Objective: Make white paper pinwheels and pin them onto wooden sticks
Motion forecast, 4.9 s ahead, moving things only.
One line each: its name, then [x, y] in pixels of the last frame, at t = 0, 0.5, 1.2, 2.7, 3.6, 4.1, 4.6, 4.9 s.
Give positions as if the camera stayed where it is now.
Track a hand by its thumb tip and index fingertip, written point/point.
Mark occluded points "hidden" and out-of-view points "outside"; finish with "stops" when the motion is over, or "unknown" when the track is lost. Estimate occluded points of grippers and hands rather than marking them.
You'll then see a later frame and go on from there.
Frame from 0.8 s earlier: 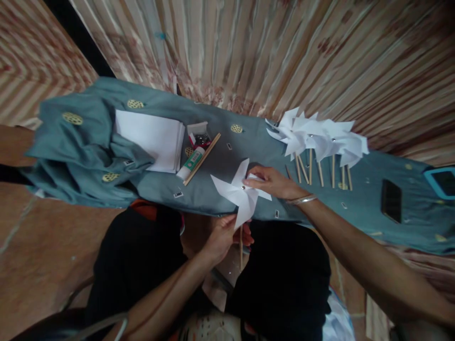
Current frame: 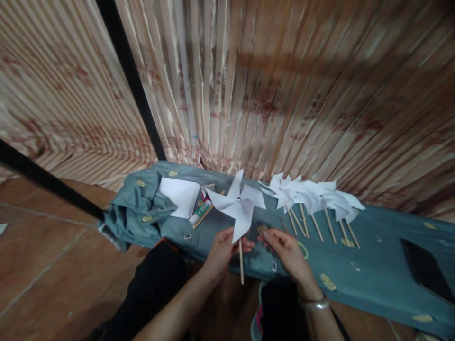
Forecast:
white paper pinwheel on a wooden stick: [239, 202] [262, 178] [254, 172] [263, 189] [260, 187] [260, 187] [262, 188] [266, 193]
left hand: [249, 229]/[250, 233] [267, 204]/[265, 205] [256, 205]/[255, 205] [260, 224]/[260, 222] [260, 222]/[259, 220] [260, 223]/[260, 221] [261, 223]/[260, 223] [261, 228]/[260, 227]
right hand: [262, 231]/[260, 239] [253, 230]/[246, 238] [245, 215]/[239, 225] [281, 204]/[280, 208] [268, 206]/[268, 215] [264, 207]/[262, 215] [263, 209]/[261, 215] [294, 202]/[292, 203]

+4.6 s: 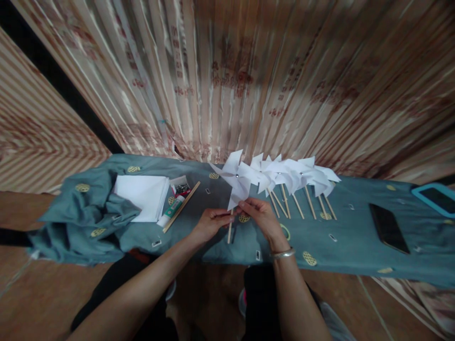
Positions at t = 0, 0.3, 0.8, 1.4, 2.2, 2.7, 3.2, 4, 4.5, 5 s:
white paper pinwheel on a wooden stick: [237, 177] [242, 182] [247, 186] [241, 182] [237, 180] [237, 180] [237, 180] [243, 183] [247, 187] [241, 184]
left hand: [238, 218]/[238, 216] [239, 224]/[239, 221] [240, 229]/[240, 225] [238, 224]/[239, 220] [237, 221]/[237, 217] [236, 221]/[238, 216] [238, 221]/[238, 218] [240, 226]/[240, 222] [242, 231]/[243, 228] [240, 227]/[240, 223]
right hand: [239, 202]/[238, 209] [273, 188]/[272, 190] [269, 191]/[272, 187] [261, 193]/[265, 190] [250, 196]/[252, 196] [245, 198]/[247, 197] [244, 199]/[245, 199] [265, 190]/[262, 192] [266, 191]/[267, 188] [258, 193]/[259, 192]

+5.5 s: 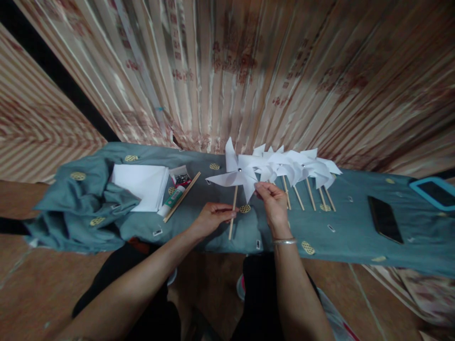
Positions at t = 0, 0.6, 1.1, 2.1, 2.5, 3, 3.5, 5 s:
right hand: [256, 185]/[256, 185] [250, 186]/[251, 186] [248, 187]/[249, 188] [239, 191]/[239, 192] [264, 182]/[262, 188] [274, 180]/[271, 179] [267, 182]/[265, 182] [253, 185]/[251, 189]

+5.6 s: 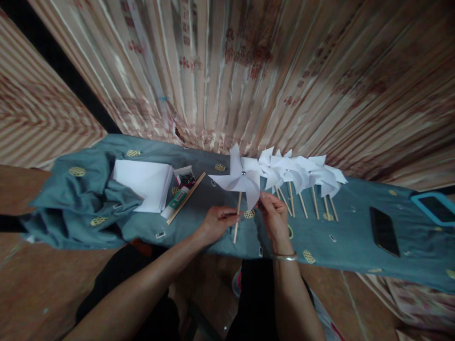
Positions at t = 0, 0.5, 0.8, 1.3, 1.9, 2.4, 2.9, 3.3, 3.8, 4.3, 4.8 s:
white paper pinwheel on a wooden stick: [243, 175] [245, 177] [246, 176] [248, 179] [247, 178] [252, 185] [254, 189] [253, 188] [251, 185] stops
left hand: [243, 220]/[244, 216] [243, 220]/[245, 219] [244, 221]/[245, 219] [243, 222]/[246, 220] [244, 222]/[245, 220] [244, 229]/[247, 226] [247, 235]/[248, 230] [245, 233]/[247, 228] [244, 230]/[247, 226] stops
right hand: [261, 194]/[256, 199] [258, 196]/[253, 199] [256, 196]/[251, 201] [255, 196]/[248, 201] [256, 198]/[250, 200] [289, 195]/[288, 193] [274, 198]/[273, 195] [269, 201]/[269, 199] [266, 203]/[265, 203] [263, 206]/[261, 206] [250, 209]/[248, 214]

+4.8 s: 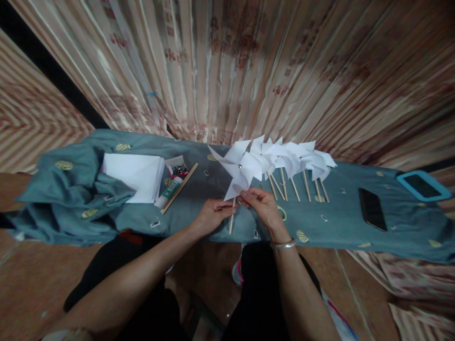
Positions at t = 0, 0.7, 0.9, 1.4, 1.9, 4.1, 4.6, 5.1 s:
white paper pinwheel on a wooden stick: [240, 169] [225, 153] [237, 148] [275, 148] [264, 153] [259, 162] stops
left hand: [240, 212]/[241, 210] [237, 197]/[236, 193] [237, 199]/[235, 191] [227, 199]/[227, 192] [220, 203]/[221, 195] unknown
right hand: [241, 192]/[240, 198] [225, 211]/[228, 214] [235, 204]/[237, 210] [268, 190]/[269, 199] [266, 191]/[266, 197] [121, 211]/[127, 209] [140, 202]/[144, 203] [139, 200]/[143, 204]

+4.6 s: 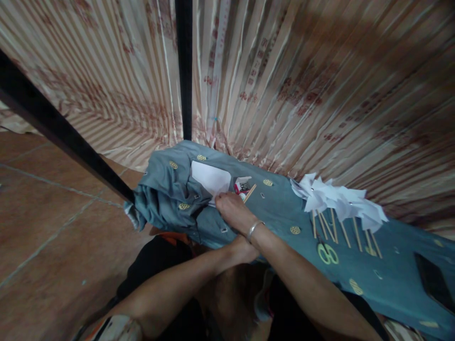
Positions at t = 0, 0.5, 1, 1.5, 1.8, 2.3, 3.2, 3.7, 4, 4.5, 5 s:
square sheet of white paper: [211, 179] [211, 178] [235, 154] [283, 221] [278, 234] [278, 225] [264, 221] stops
right hand: [221, 205]/[219, 206] [222, 203]/[221, 207] [266, 154]/[261, 155] [292, 252]/[283, 244] [287, 262]/[278, 252] [286, 225]/[281, 224] [276, 217]/[274, 217] [276, 217]/[274, 217] [276, 217]/[274, 217] [278, 216]/[274, 215] [277, 217]/[274, 213]

